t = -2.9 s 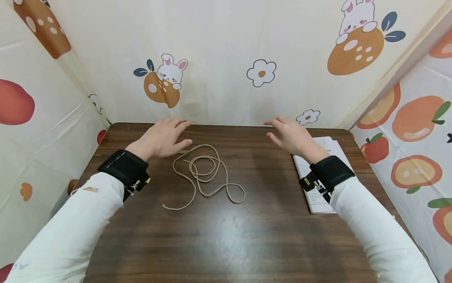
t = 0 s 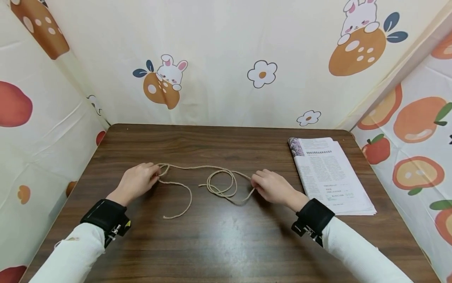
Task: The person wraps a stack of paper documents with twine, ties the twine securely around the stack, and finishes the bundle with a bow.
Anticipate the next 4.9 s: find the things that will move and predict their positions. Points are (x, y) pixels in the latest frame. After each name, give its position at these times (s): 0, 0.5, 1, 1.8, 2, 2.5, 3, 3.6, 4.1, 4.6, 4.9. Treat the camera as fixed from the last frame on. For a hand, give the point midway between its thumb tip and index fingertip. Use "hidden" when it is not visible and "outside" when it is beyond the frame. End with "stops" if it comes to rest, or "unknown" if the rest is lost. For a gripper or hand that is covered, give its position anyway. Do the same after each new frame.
beige twine: (213, 167) (216, 172) (220, 175) (221, 174) (221, 174) (223, 175) (229, 180) (227, 189) stops
left hand: (156, 178) (144, 180) (132, 182) (167, 178) (180, 177) (192, 182) (185, 186) (166, 196) (165, 199) (178, 197) (191, 195)
right hand: (256, 188) (265, 189) (278, 188) (273, 183) (270, 181) (271, 184) (283, 181) (308, 182) (336, 183) (312, 180) (273, 192)

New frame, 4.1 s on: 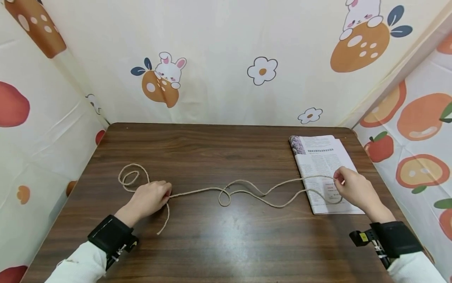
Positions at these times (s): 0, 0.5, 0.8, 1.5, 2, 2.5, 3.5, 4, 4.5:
beige twine: (226, 189) (226, 189) (226, 190) (225, 192) (227, 194) (229, 195) (233, 202) stops
left hand: (165, 198) (177, 197) (191, 195) (191, 195) (186, 197) (177, 199) (171, 206) (173, 208) (171, 210)
right hand: (338, 182) (313, 179) (273, 191) (272, 202) (280, 203) (292, 199) (320, 201) (316, 196) (330, 191)

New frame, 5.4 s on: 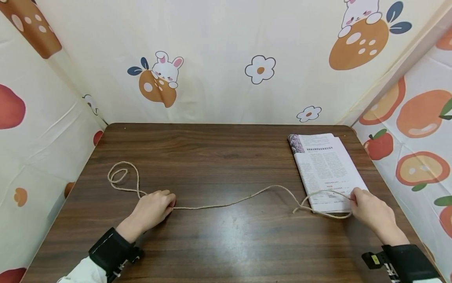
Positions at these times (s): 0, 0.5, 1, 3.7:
left hand: (169, 210) (168, 211) (186, 205) (313, 185)
right hand: (355, 205) (366, 206) (358, 197) unknown

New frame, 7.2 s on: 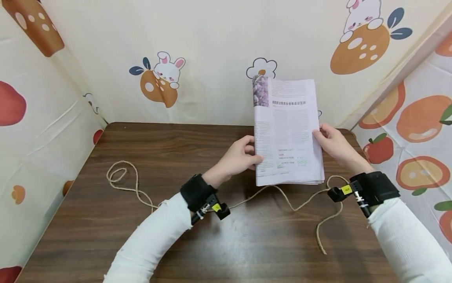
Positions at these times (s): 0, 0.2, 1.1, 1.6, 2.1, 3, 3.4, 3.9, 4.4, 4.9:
beige twine: (239, 204) (239, 204) (239, 204) (239, 204) (239, 204) (239, 204) (239, 204) (196, 212) stops
stack of printed papers: (287, 132) (276, 140) (239, 193) (238, 210) stops
left hand: (263, 151) (249, 158) (211, 209) (209, 227) (210, 232) (198, 223) (194, 218) (188, 215) (185, 215) (185, 212)
right hand: (314, 129) (303, 135) (266, 184) (264, 202) (265, 207) (271, 201) (278, 189) (290, 183) (295, 193) (307, 206)

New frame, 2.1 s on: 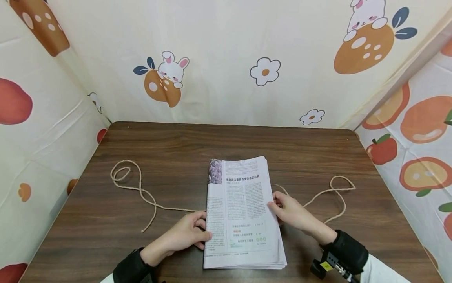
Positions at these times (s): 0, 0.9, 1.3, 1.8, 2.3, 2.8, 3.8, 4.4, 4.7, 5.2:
beige twine: (184, 210) (184, 210) (184, 210) (201, 210) (201, 209) (200, 209) (195, 206) stops
left hand: (213, 231) (201, 222) (197, 217) (191, 214) (188, 214) (188, 211) (178, 207) (154, 217) (149, 223) (146, 209)
right hand: (268, 206) (274, 200) (281, 189) (293, 183) (298, 193) (310, 206) (307, 200) (305, 197) (301, 197) (285, 200)

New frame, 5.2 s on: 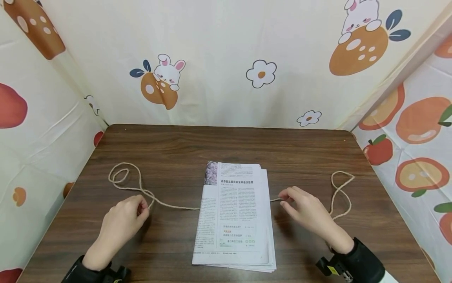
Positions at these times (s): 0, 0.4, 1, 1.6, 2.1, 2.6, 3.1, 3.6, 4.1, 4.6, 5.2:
beige twine: (189, 208) (181, 207) (202, 190) (215, 194) (230, 183) (248, 174) (261, 166) (262, 168) (262, 168) (266, 172) (279, 183)
left hand: (143, 212) (155, 204) (191, 202) (206, 206) (192, 208) (190, 209) (196, 200) (199, 178) (200, 172) (206, 167) (231, 182)
right hand: (282, 202) (269, 201) (224, 203) (223, 201) (277, 170) (327, 154) (354, 143) (343, 152) (340, 153) (348, 151) (373, 143)

